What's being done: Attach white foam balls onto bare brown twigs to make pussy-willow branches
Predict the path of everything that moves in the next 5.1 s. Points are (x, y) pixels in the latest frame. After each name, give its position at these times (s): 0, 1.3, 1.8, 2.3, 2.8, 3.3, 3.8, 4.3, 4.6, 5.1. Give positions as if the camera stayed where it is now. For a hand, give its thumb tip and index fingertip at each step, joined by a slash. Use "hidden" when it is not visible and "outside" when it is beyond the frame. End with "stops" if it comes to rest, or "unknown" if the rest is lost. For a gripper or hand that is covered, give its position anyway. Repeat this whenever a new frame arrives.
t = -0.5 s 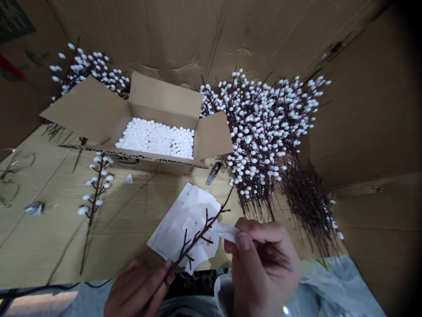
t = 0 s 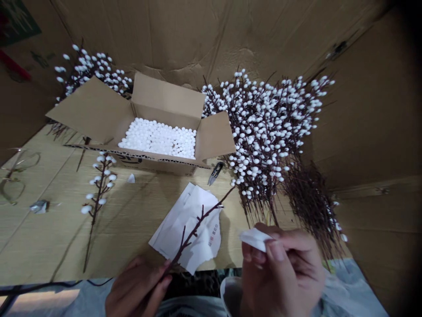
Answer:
small folded white paper: (255, 239) (242, 253) (233, 248) (237, 247) (236, 246) (240, 239) (230, 230) (232, 227) (233, 240) (213, 246)
left hand: (162, 273)/(172, 267) (166, 269)/(176, 265) (165, 270)/(174, 264) (168, 270)/(175, 263) (169, 271)/(173, 263) (165, 269)/(169, 263) (167, 265)/(168, 262) stops
right hand: (270, 239)/(275, 250) (247, 261)/(242, 268) (237, 250)/(233, 255) (238, 253)/(240, 257) (240, 249)/(236, 252) (244, 243)/(238, 246) (242, 228)/(238, 236) (242, 226)/(240, 234) (242, 239)/(239, 247) (224, 243)/(222, 255)

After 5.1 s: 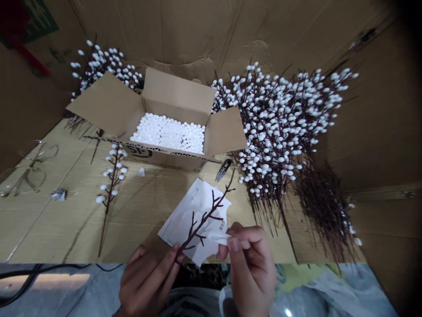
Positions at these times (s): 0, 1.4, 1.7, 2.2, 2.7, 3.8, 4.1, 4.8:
bare brown twig: (205, 218) (203, 213) (201, 214) (204, 212) (205, 208) (179, 140) (149, 87) hidden
small folded white paper: (222, 239) (213, 251) (209, 245) (203, 243) (211, 245) hidden hidden hidden
left hand: (175, 254)/(179, 251) (176, 252)/(182, 248) (181, 252)/(187, 250) (186, 254)/(192, 258) (186, 252)/(191, 255) (177, 215)/(185, 197) (147, 173)/(157, 171) (141, 89)/(153, 107)
right hand: (234, 236)/(231, 247) (228, 254)/(222, 260) (223, 246)/(219, 253) (212, 246)/(211, 251) (225, 246)/(222, 254) (234, 199)/(227, 190) (198, 127)/(187, 125) (167, 119)/(168, 120)

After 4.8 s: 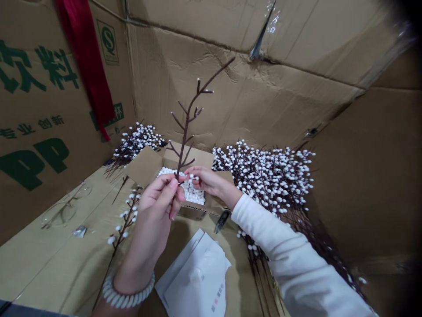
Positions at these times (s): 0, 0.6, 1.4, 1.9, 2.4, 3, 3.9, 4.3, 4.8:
bare brown twig: (185, 132) (188, 141) (230, 209) (227, 203) (231, 213) stops
left hand: (179, 177)/(182, 184) (184, 202)/(181, 205) (221, 255)/(222, 264) (230, 251)/(222, 255) (236, 252)/(228, 258) (241, 253)/(231, 257) (242, 256)/(229, 254) (241, 254)/(230, 257) (227, 252)/(225, 262)
right hand: (181, 176)/(181, 175) (213, 177)/(213, 169) (245, 212)/(247, 207) (247, 235)/(246, 241) (249, 232)/(251, 232) (254, 229)/(251, 237) outside outside (243, 243)/(235, 252)

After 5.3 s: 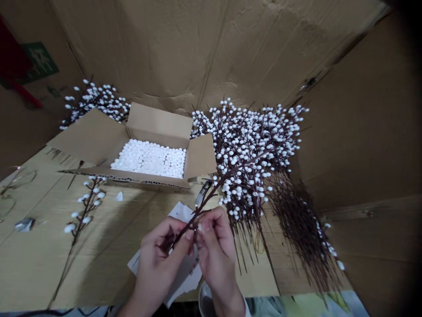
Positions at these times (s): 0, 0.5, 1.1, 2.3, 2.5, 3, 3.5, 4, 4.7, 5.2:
bare brown twig: (208, 199) (213, 200) (211, 202) (210, 200) (209, 201) (209, 195) (205, 188) (202, 186) (206, 190) (203, 188)
white foam ball: (200, 227) (196, 230) (195, 230) (193, 229) (193, 229) (197, 226) (195, 224) (195, 219) (197, 222) (196, 222)
left hand: (191, 230)/(192, 243) (189, 233)/(190, 245) (187, 230)/(190, 246) (186, 232)/(188, 248) (189, 231)/(189, 248) (190, 228)/(190, 245) (188, 223)/(194, 227) (186, 223)/(193, 225) (188, 226)/(192, 227) (188, 227)/(192, 231)
right hand: (205, 220)/(204, 229) (201, 221)/(198, 229) (197, 219)/(195, 227) (193, 222)/(192, 230) (195, 222)/(191, 229) (202, 217)/(199, 227) (199, 215)/(197, 222) (198, 220)/(195, 215) (202, 220)/(196, 224) (202, 221)/(197, 225)

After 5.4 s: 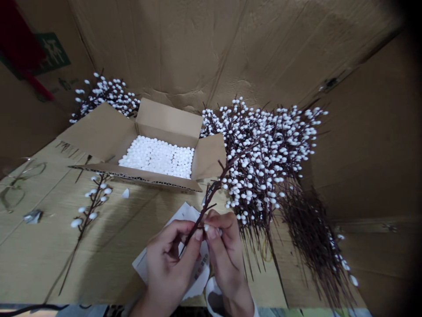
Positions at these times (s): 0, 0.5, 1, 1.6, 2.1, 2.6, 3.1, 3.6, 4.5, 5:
bare brown twig: (214, 190) (212, 189) (210, 190) (198, 182) (177, 174) (206, 183) (225, 214) (223, 218) (218, 203) (206, 183)
white foam ball: (206, 227) (205, 227) (204, 227) (196, 211) (201, 223) (200, 223) hidden hidden hidden (201, 226)
white foam ball: hidden hidden hidden hidden (226, 223) (226, 232) (215, 230) (213, 229) (208, 227) (196, 223)
left hand: (198, 230)/(202, 235) (197, 230)/(201, 235) (199, 228)/(203, 233) (195, 224)/(196, 206) (195, 223)/(203, 212) (195, 227)/(200, 218) (203, 231)/(214, 221) (201, 234)/(212, 222) (199, 225)/(206, 212) (194, 226)/(195, 219)
right hand: (214, 227)/(207, 231) (211, 227)/(206, 231) (210, 226)/(205, 230) (226, 209)/(218, 222) (231, 211)/(231, 225) (232, 221)/(230, 235) (217, 223)/(218, 232) (215, 224)/(214, 234) (225, 221)/(215, 229) (231, 209)/(223, 223)

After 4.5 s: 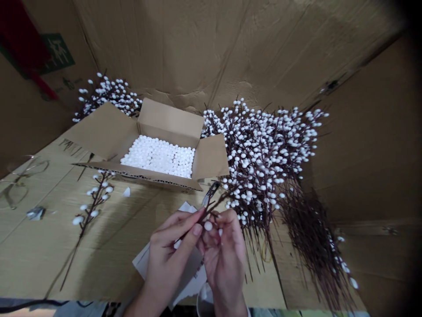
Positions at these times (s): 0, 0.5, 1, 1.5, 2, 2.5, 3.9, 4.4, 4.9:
bare brown twig: (218, 203) (207, 183) (205, 182) (203, 182) (221, 202) (227, 211) (228, 222) (208, 195) (218, 200)
white foam ball: hidden (201, 224) (194, 216) (188, 207) hidden hidden hidden hidden hidden
white foam ball: (208, 225) (196, 222) (198, 223) (184, 231) (191, 241) (192, 246) (189, 245) (179, 233) (187, 237)
white foam ball: hidden hidden hidden (220, 221) (219, 225) hidden hidden (203, 226) (212, 238)
left hand: (200, 224)/(206, 211) (194, 225)/(195, 217) (200, 225)/(200, 222) (198, 223)/(203, 223) (198, 230)/(209, 228) (196, 230)/(205, 231) (195, 230)/(206, 231) (194, 224)/(205, 221) (198, 233)/(201, 240)
right hand: (225, 219)/(215, 227) (231, 208)/(223, 222) (226, 212)/(218, 228) (226, 213)/(220, 223) (224, 217)/(226, 226) (216, 216)/(223, 224) (206, 219)/(213, 227) (229, 208)/(228, 200) (233, 208)/(228, 212)

